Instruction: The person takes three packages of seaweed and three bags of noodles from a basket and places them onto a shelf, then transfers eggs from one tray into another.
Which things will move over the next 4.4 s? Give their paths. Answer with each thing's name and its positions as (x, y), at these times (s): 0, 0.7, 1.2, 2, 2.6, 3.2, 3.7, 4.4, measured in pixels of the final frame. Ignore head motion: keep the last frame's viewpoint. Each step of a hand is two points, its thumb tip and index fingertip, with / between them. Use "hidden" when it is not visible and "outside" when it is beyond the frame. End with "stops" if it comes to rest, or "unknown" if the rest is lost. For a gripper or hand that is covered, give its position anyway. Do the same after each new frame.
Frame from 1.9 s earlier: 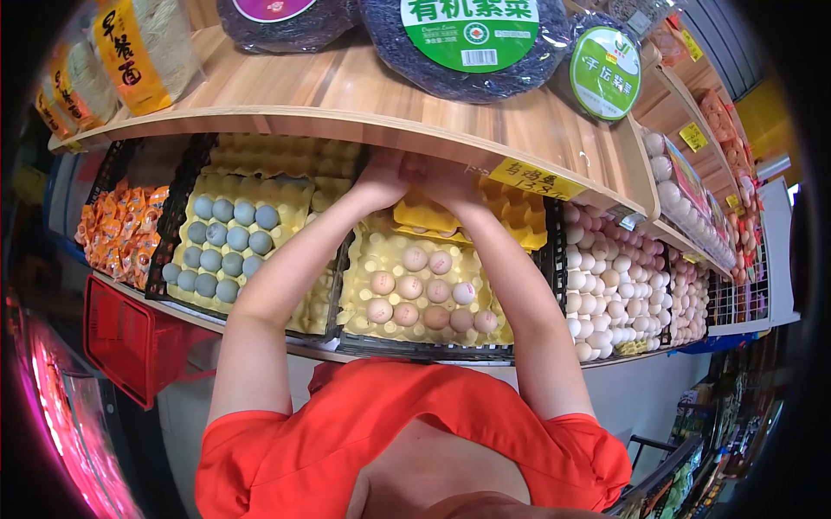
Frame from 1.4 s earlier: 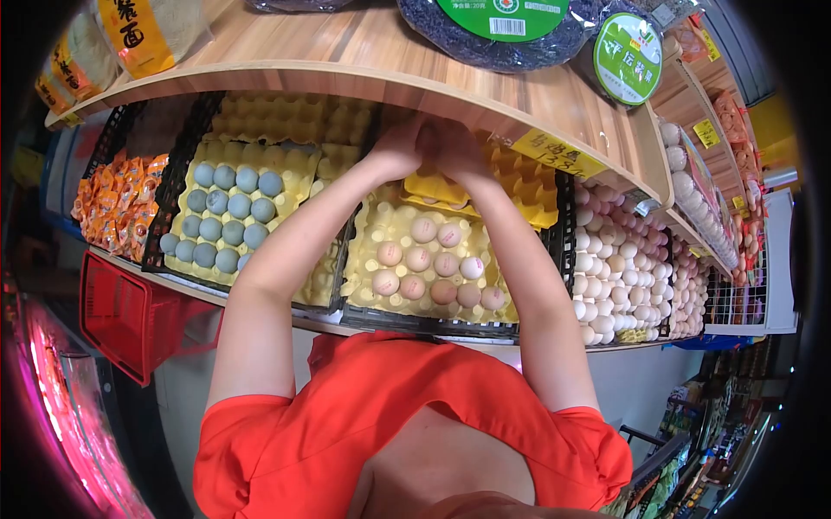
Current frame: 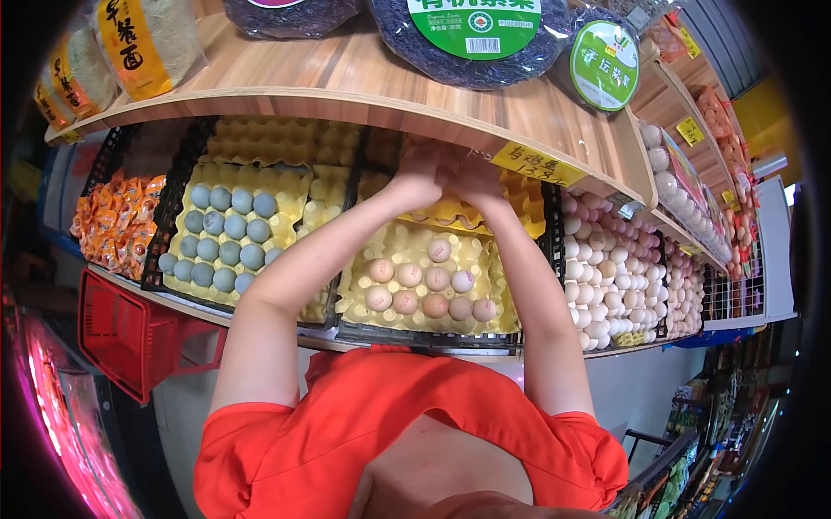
brown egg: (439, 250) (439, 250) (441, 248) (457, 202) (469, 169) stops
pale stamped egg: (462, 282) (462, 282) (462, 282) (462, 282) (462, 282) (470, 277) (499, 190) (494, 194)
left hand: (442, 173)/(450, 157) (425, 205)/(430, 194) (438, 259)/(437, 240) (455, 183)/(467, 168) (444, 215)/(455, 192) (458, 298)/(468, 275) (496, 201)/(506, 178) (478, 200)/(494, 178)
right hand: (443, 168)/(442, 154) (454, 196)/(460, 179) (440, 258)/(442, 235) (465, 177)/(467, 164) (478, 198)/(482, 179) (470, 289)/(470, 266) (493, 186)/(501, 168) (492, 188)/(496, 175)

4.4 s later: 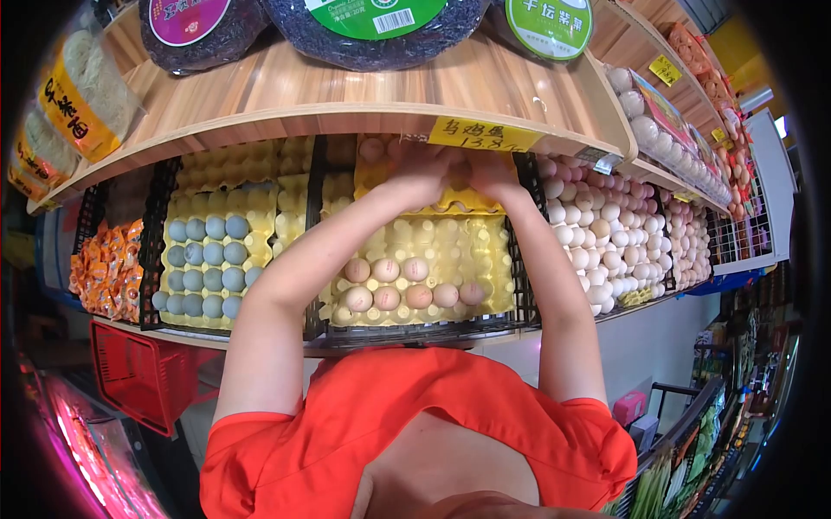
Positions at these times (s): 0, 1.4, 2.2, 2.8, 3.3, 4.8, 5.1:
pale stamped egg: (458, 171) (457, 153) stops
brown egg: (415, 269) (481, 188) (485, 170) (483, 155) stops
brown egg: (471, 293) (471, 293) (471, 293) (471, 293) (521, 194) (507, 157) (507, 157)
brown egg: (445, 295) (445, 295) (445, 295) (445, 295) (445, 295) (447, 296) (485, 249)
left hand: (442, 181)/(455, 155) (483, 210)/(484, 176) (480, 179)/(474, 154) (463, 300)/(459, 283) (507, 233)/(514, 187) (442, 311)/(442, 292) (479, 274)/(483, 243)
right hand: (455, 166)/(459, 151) (487, 191)/(490, 166) (485, 163)/(480, 147) (477, 311)/(473, 284) (516, 206)/(524, 181) (448, 311)/(448, 285) (484, 262)/(488, 235)

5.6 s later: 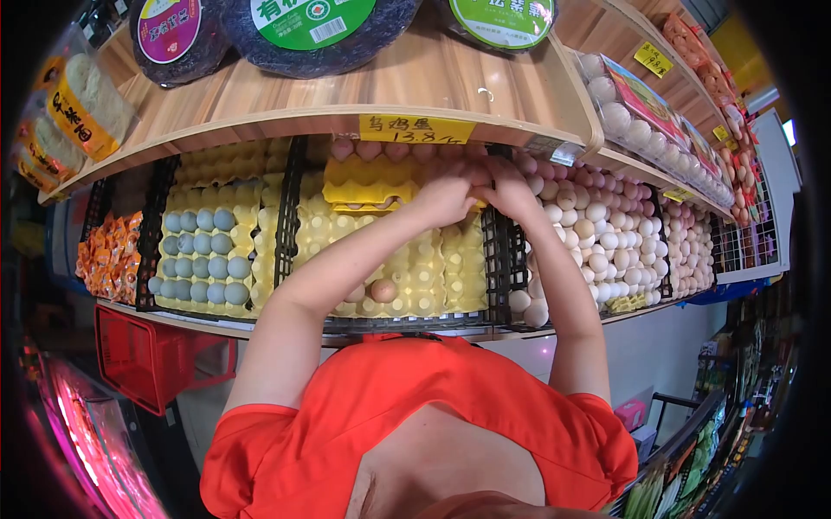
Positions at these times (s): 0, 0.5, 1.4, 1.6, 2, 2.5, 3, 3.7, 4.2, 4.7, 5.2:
brown egg: (383, 291) (383, 291) (423, 220) (451, 183) (450, 176) stops
brown egg: (354, 265) (354, 265) (354, 265) (354, 265) (354, 265) (354, 265) (351, 263) (386, 213) (421, 174) stops
left hand: (474, 203)/(479, 172) (445, 214)/(449, 185) (409, 247)/(413, 209) (443, 209)/(446, 170) (444, 204)/(447, 171) (387, 235)/(389, 205) (346, 272)/(345, 240) (385, 226)/(384, 187) (427, 176)/(421, 162) (423, 177)/(420, 163) (344, 269)/(347, 249)
right hand: (477, 192)/(480, 160) (474, 194)/(475, 165) (421, 240)/(423, 208) (452, 194)/(454, 165) (452, 184)/(452, 163) (440, 210)/(437, 184) (360, 275)/(351, 249) (393, 231)/(395, 200) (428, 191)/(434, 162) (425, 189)/(429, 152) (361, 303)/(351, 278)

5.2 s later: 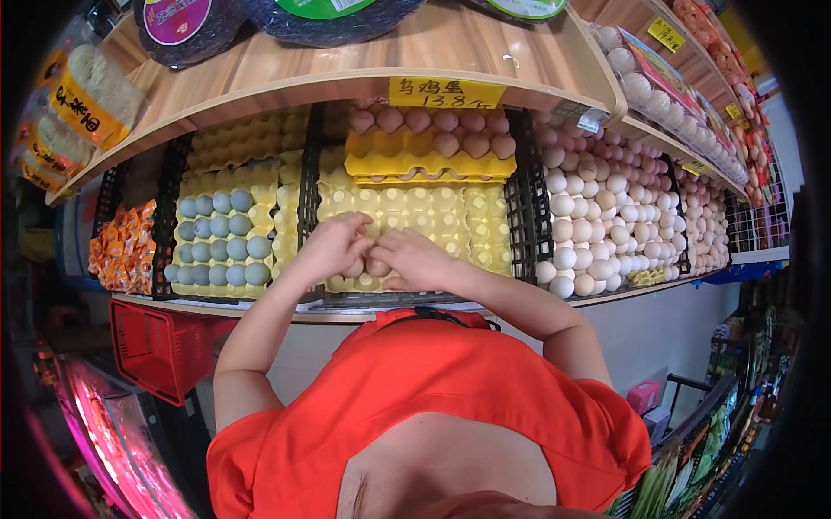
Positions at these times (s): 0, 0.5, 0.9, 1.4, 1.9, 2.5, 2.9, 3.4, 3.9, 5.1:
brown egg: (377, 265) (394, 208) (424, 140) stops
brown egg: hidden hidden (352, 236) (352, 236) (352, 236) (350, 235) (363, 196) (387, 142) (386, 144) hidden
brown egg: (352, 266) (352, 266) (352, 266) (352, 266) (352, 266) (352, 266) (352, 266) (352, 266) (352, 266) (360, 146)
left hand: (370, 242)/(372, 221) (390, 225)/(389, 187) (425, 158)/(418, 125) (420, 163)/(414, 137) (364, 222)/(361, 192) (351, 244)/(343, 230) (361, 210)/(354, 189) (386, 143)/(382, 132) (376, 159)/(375, 138) (358, 163)/(351, 129)
right hand: (387, 277)/(377, 251) (398, 230)/(393, 204) (427, 155)/(428, 124) (419, 156)/(417, 122) (396, 215)/(391, 187) (360, 251)/(347, 226) (368, 218)/(364, 187) (394, 156)/(393, 131) (391, 157)/(391, 136) (366, 163)/(364, 129)

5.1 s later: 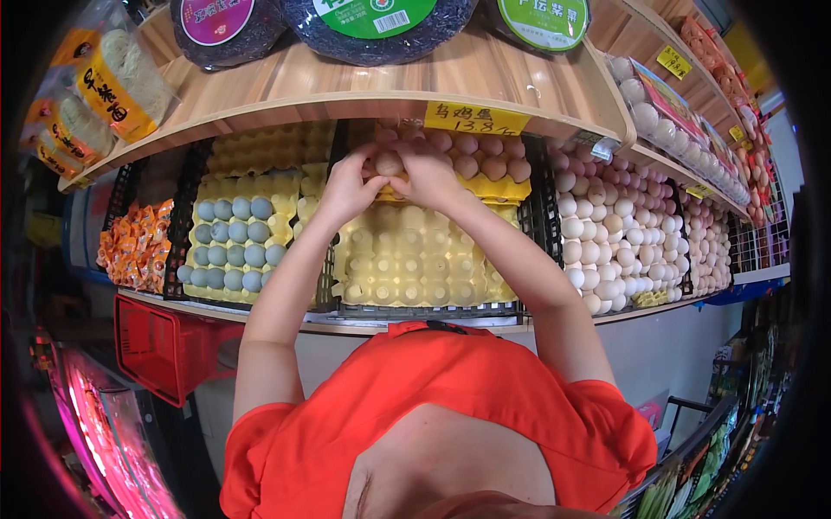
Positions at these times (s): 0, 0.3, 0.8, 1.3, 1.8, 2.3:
left hand: (384, 179)/(379, 146) (382, 165)/(379, 144) (378, 164)/(377, 148) (384, 279)/(393, 260) (383, 348)/(383, 335) (339, 404)/(339, 399)
right hand: (392, 180)/(392, 147) (391, 171)/(381, 151) (385, 170)/(378, 152) (400, 279)/(393, 249) (385, 354)/(377, 317) (346, 410)/(327, 378)

